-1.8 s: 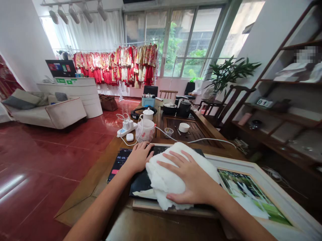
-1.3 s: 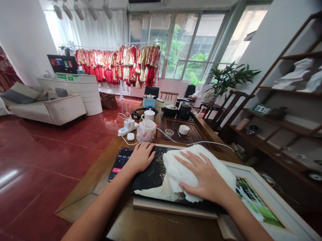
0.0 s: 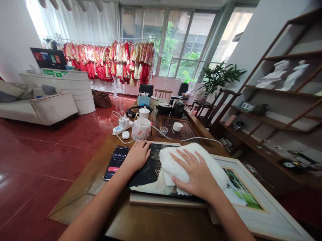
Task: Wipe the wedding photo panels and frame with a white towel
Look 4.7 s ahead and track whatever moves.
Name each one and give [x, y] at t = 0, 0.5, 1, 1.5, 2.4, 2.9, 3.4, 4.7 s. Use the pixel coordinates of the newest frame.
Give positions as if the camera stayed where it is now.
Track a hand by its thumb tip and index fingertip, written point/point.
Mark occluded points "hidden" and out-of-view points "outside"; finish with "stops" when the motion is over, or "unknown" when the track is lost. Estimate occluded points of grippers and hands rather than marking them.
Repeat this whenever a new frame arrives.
white towel: [194, 171] [180, 167] [191, 167] [199, 164] [184, 171] [192, 167] [197, 166] [195, 168]
left hand: [150, 150]/[152, 144] [152, 151]/[151, 144] [153, 151]/[153, 144] [156, 154]/[159, 146] [157, 155]/[161, 150] stops
right hand: [174, 178]/[170, 155] [170, 182]/[161, 157] [177, 180]/[170, 156] [184, 169]/[180, 149] [176, 189]/[166, 163] [178, 178]/[172, 156] [180, 171]/[177, 152] [177, 177]/[173, 156]

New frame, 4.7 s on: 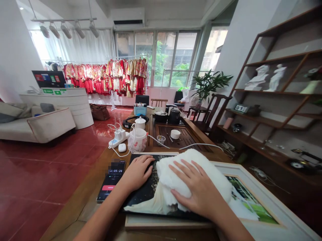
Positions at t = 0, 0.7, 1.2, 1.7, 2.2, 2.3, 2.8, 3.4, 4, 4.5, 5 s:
white towel: [193, 179] [179, 188] [187, 182] [194, 177] [198, 177] [201, 179] [188, 180] [182, 183] [180, 186] [181, 185] [193, 176]
right hand: [175, 191]/[169, 167] [174, 214]/[159, 183] [178, 199]/[165, 175] [180, 188]/[172, 167] [181, 184]/[175, 165] [182, 181]/[178, 162] [179, 194]/[167, 172] [176, 203]/[163, 177] [175, 208]/[160, 182] [175, 204]/[161, 179] [178, 186]/[171, 166]

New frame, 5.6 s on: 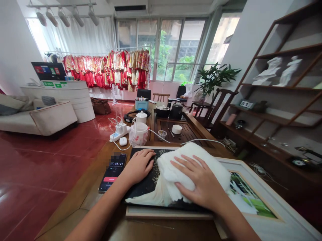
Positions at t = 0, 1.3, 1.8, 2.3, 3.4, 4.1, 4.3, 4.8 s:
white towel: [193, 172] [186, 177] [186, 178] [192, 176] [183, 178] [181, 182] [198, 171] [185, 177]
right hand: [178, 184]/[170, 163] [177, 192]/[168, 171] [178, 193]/[168, 171] [179, 194]/[169, 171] [176, 198]/[164, 176] [177, 203]/[164, 180] [182, 179]/[177, 160] [176, 193]/[166, 171]

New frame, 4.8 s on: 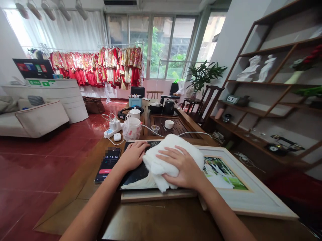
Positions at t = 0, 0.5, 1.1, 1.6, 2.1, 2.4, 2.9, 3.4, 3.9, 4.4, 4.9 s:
white towel: [173, 161] [171, 163] [168, 167] [169, 163] [174, 160] [170, 163] [165, 168] [170, 163] [176, 156] [172, 159] [167, 167]
right hand: [165, 175]/[156, 157] [166, 178]/[155, 160] [169, 188]/[155, 162] [168, 185]/[156, 159] [171, 177]/[160, 156] [171, 180]/[157, 159] [168, 188]/[152, 164] [169, 179]/[157, 158] [170, 170]/[163, 151] [168, 173]/[160, 154] [170, 184]/[155, 162]

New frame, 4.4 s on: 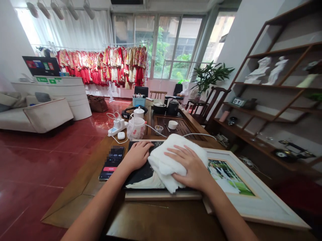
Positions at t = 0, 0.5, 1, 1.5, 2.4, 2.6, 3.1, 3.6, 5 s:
white towel: [178, 161] [173, 168] [171, 170] [179, 162] [171, 168] [183, 158] [171, 168] [173, 166] [180, 159]
right hand: [174, 174]/[165, 155] [175, 185]/[160, 162] [177, 188]/[160, 166] [178, 178]/[166, 157] [174, 185]/[160, 163] [178, 170]/[170, 152] [173, 186]/[159, 163] [173, 183]/[160, 161] [175, 175]/[165, 156]

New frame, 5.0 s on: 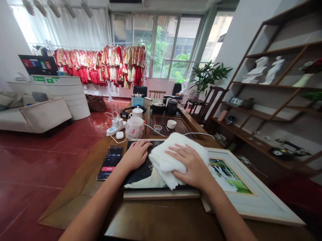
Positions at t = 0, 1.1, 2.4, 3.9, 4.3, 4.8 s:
white towel: [179, 158] [170, 167] [168, 166] [171, 162] [176, 159] [181, 157]
right hand: [173, 174]/[163, 155] [171, 184]/[157, 163] [170, 183]/[157, 162] [172, 177]/[160, 159] [172, 173]/[163, 155] [176, 168]/[168, 152]

